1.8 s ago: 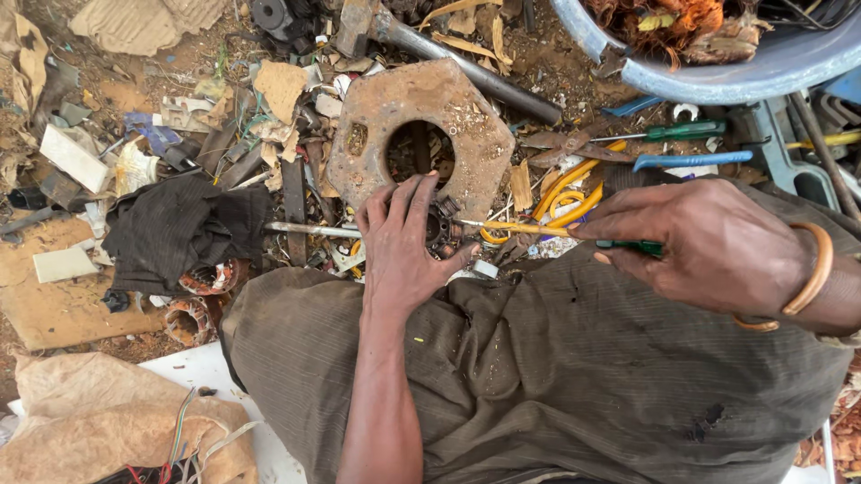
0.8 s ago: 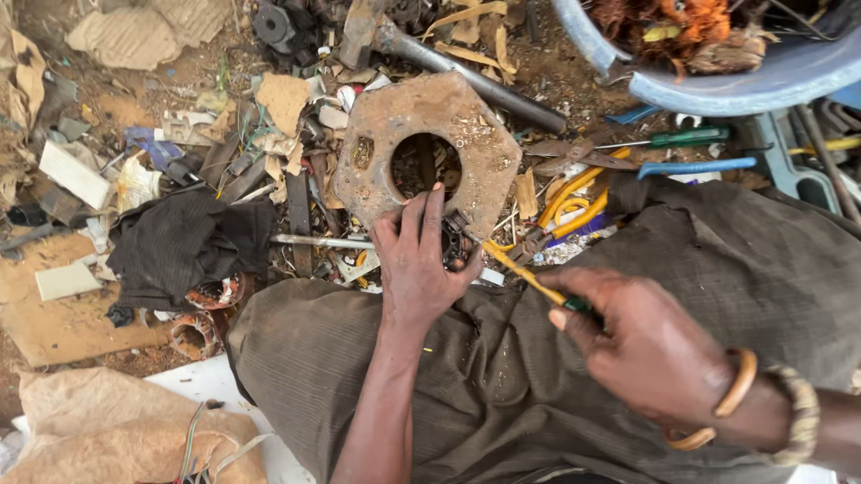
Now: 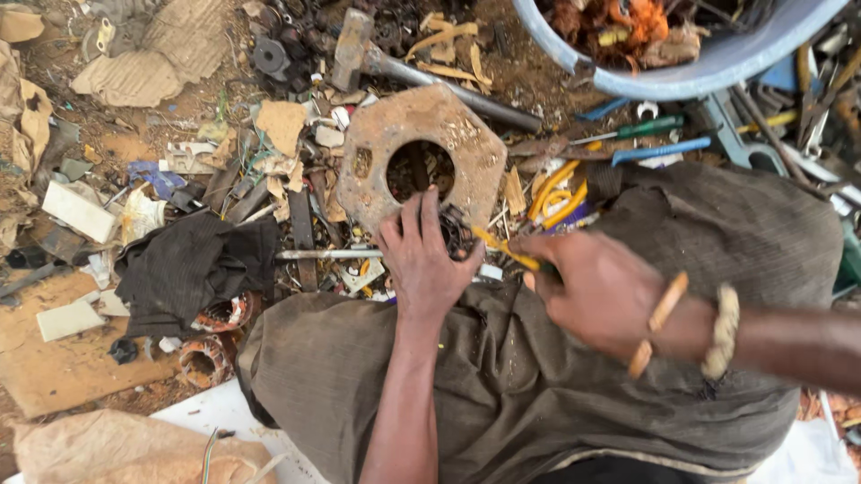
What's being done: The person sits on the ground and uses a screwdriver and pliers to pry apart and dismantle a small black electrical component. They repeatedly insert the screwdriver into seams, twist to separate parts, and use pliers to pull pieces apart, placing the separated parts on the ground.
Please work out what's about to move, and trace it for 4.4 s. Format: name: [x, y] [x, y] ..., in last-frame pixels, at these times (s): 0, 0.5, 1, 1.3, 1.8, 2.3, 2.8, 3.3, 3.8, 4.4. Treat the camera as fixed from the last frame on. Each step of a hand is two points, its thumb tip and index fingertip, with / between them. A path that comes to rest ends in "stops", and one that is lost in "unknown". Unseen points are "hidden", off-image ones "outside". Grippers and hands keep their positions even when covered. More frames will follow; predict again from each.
black round motor stator: [453, 231] [438, 235] [410, 235] [393, 231] [399, 234] [378, 244] [407, 260] [406, 244] [416, 233] [421, 254]
yellow-shafted screwdriver with green handle: [509, 251] [515, 287] [491, 297] [452, 314] [407, 278] [518, 237] [495, 191] stops
left hand: [481, 242]/[432, 191] [482, 254]/[421, 194] [393, 218]/[390, 217] [369, 218]/[379, 216] [363, 213]/[391, 215] [341, 230]/[361, 228] [369, 235]/[383, 232] [374, 216]/[366, 216] [377, 216]/[375, 219] [378, 229]/[393, 231]
right hand: [528, 273]/[499, 238] [523, 314]/[516, 285] [508, 322]/[501, 283] [470, 342]/[466, 295] [472, 299]/[452, 272] [529, 283]/[535, 243] [462, 293]/[443, 260] [442, 269]/[438, 252] [454, 252]/[449, 237] [470, 302]/[452, 274]

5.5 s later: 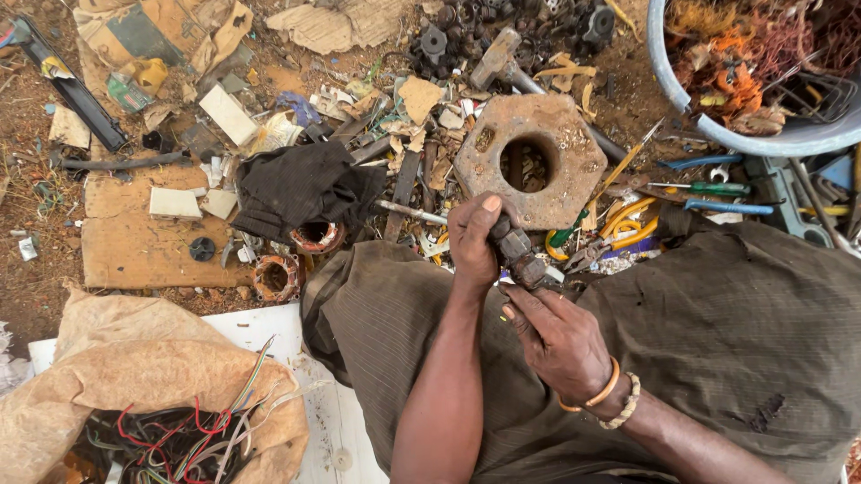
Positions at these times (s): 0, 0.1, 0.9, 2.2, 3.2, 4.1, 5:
black round motor stator: [515, 247] [513, 251] [504, 220] [512, 202] stops
blue-handled metal snips: [686, 203] [686, 203] [686, 203] [734, 218] [551, 279] [630, 253] [831, 190]
black cloth rag: [304, 188] [304, 188] [304, 188] [304, 188] [304, 188] [304, 188] [333, 175]
left hand: [490, 202]/[514, 219] [487, 206]/[510, 221] [471, 180]/[480, 197] [513, 184]/[504, 175] [509, 184]/[508, 172] [310, 323]/[293, 306] [293, 216]/[292, 205]
right hand: [510, 312]/[507, 288] [509, 318]/[508, 292] [545, 310]/[544, 288] [688, 295]/[651, 239] [575, 320]/[505, 292] [642, 288]/[595, 271] outside/[818, 113]

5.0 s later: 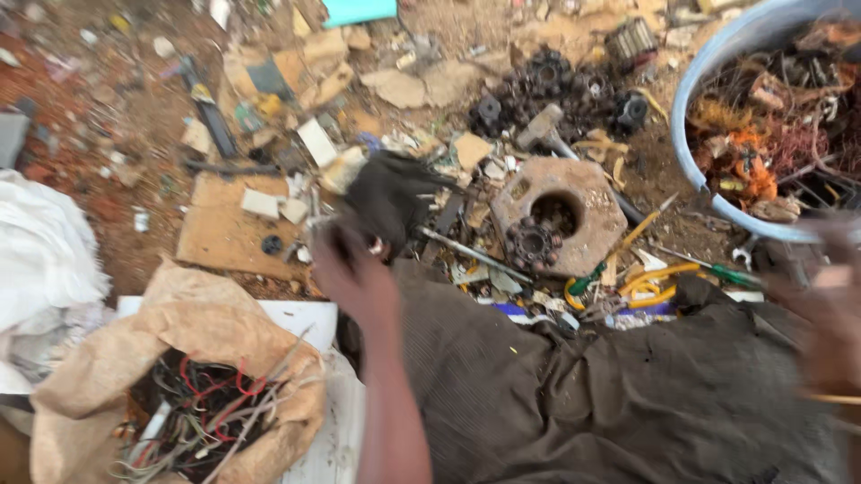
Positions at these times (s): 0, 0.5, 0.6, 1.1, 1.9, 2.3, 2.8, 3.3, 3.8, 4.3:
black round motor stator: [533, 245] [533, 245] [533, 245] [533, 245] [533, 250] [505, 236] [487, 232] [494, 224] [516, 231] [552, 269]
yellow-shafted screwdriver with green handle: [623, 245] [623, 245] [623, 245] [623, 245] [618, 268] [633, 334] [683, 219] [666, 215] [624, 294] [643, 268]
blue-handled metal snips: [827, 276] outside stops
black cloth rag: [390, 199] [580, 252] [622, 242] [372, 241] [375, 202] stops
left hand: [354, 222]/[355, 213] [565, 256]/[596, 247] [627, 336]/[635, 269] [310, 258]/[321, 244] [547, 275]/[523, 212] [533, 257]/[485, 206] [521, 246]/[464, 210] [525, 237]/[473, 202] [543, 250]/[498, 199] [577, 297]/[540, 235]
right hand: [860, 247]/[804, 203] [609, 285]/[570, 244] [696, 255]/[646, 203] [506, 432]/[481, 371] [588, 317]/[582, 311] [616, 400]/[598, 388] [636, 255]/[653, 273] [618, 249]/[625, 254] [604, 304]/[618, 306] [599, 300]/[604, 289]

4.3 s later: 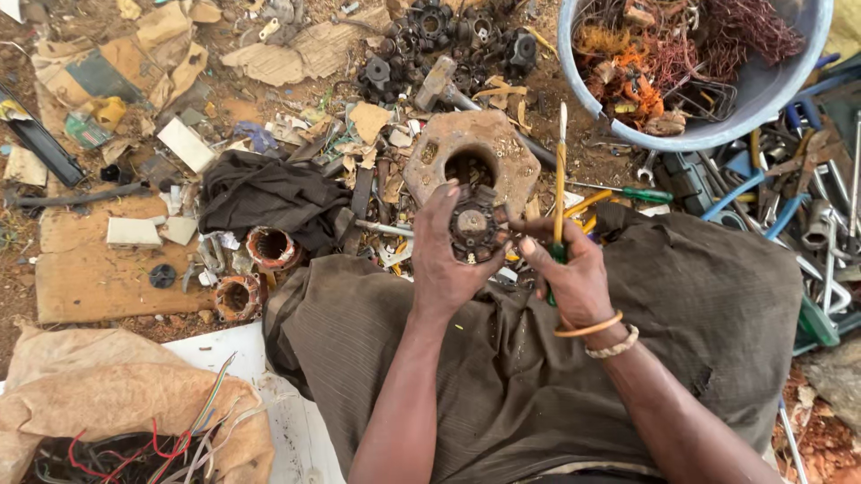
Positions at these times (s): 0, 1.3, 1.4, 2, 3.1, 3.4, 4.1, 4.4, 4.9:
yellow-shafted screwdriver with green handle: [560, 202] [555, 185] [555, 185] [547, 185] [515, 212] [513, 206] [527, 196] [532, 196] [531, 188]
left hand: [506, 247]/[453, 191] [521, 265]/[468, 175] [519, 269]/[469, 176] [496, 278]/[473, 179] [450, 216]/[472, 183] [464, 213]/[468, 183] [465, 210]/[467, 188] [464, 214]/[463, 178] [451, 206]/[466, 189]
right hand: [527, 244]/[530, 232] [521, 242]/[522, 216] [522, 243]/[523, 216] [515, 253]/[514, 225] [494, 264]/[523, 218] [496, 264]/[520, 216] [503, 260]/[525, 219] [506, 257]/[528, 216] [504, 246]/[529, 208]

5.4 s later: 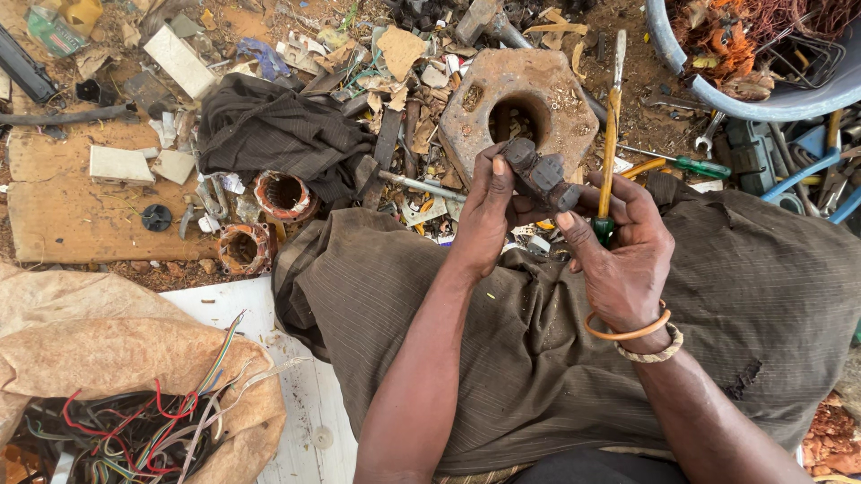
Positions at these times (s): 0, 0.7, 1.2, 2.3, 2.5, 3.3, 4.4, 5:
black round motor stator: [540, 176] [531, 172] [530, 174] [532, 185] [533, 184] [513, 188] [512, 186] [520, 183]
yellow-shafted screwdriver with green handle: [609, 148] [586, 154] [611, 147] [619, 153] [623, 149] [591, 158] [593, 152] [598, 144]
left hand: [495, 164]/[520, 145] [482, 161]/[543, 166] [491, 160]/[544, 167] [476, 158]/[517, 150] [476, 159]/[519, 152] [466, 155]/[515, 154] [462, 160]/[504, 151] [479, 165]/[500, 150]
right hand: [563, 217]/[596, 175] [544, 217]/[587, 176] [539, 219]/[593, 168] [549, 225]/[600, 181] [551, 223]/[605, 179] [529, 234]/[592, 181] [537, 226]/[586, 164] [546, 213]/[589, 157]

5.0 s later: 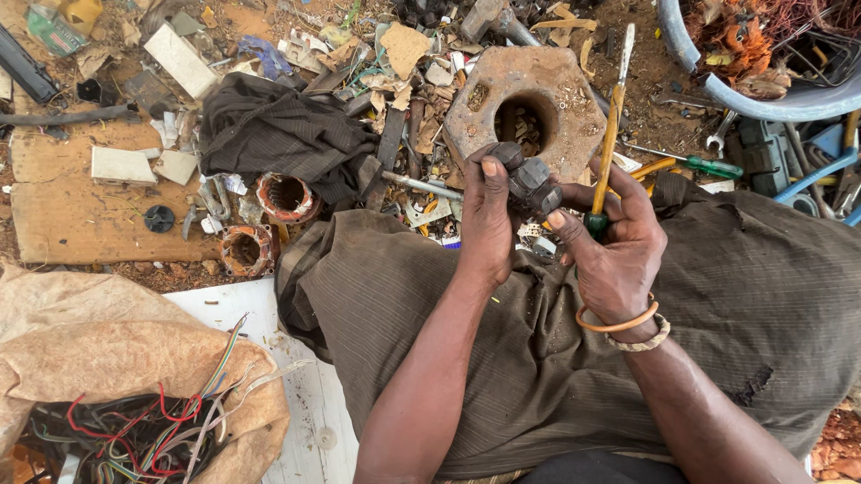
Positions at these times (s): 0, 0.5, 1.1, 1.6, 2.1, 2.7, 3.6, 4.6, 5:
black round motor stator: [527, 184] [522, 185] [517, 194] [521, 195] [523, 186] [523, 187] [534, 194] [496, 186] [502, 189]
yellow-shafted screwdriver with green handle: [608, 145] [612, 146] [602, 162] [613, 212] [611, 238] [622, 254] [640, 241] [593, 251] [602, 258]
left hand: [485, 166]/[507, 151] [483, 171]/[514, 145] [476, 172]/[527, 146] [485, 171]/[532, 147] [487, 166]/[520, 144] [501, 167]/[511, 141] [530, 179]/[528, 148] [464, 159]/[490, 147] [471, 160]/[504, 145]
right hand: [554, 216]/[598, 159] [548, 226]/[599, 168] [535, 243]/[593, 179] [607, 256]/[605, 216] [620, 274]/[615, 250] [641, 277]/[635, 249] [680, 267]/[663, 238] [659, 288]/[604, 239] [631, 288]/[605, 244]

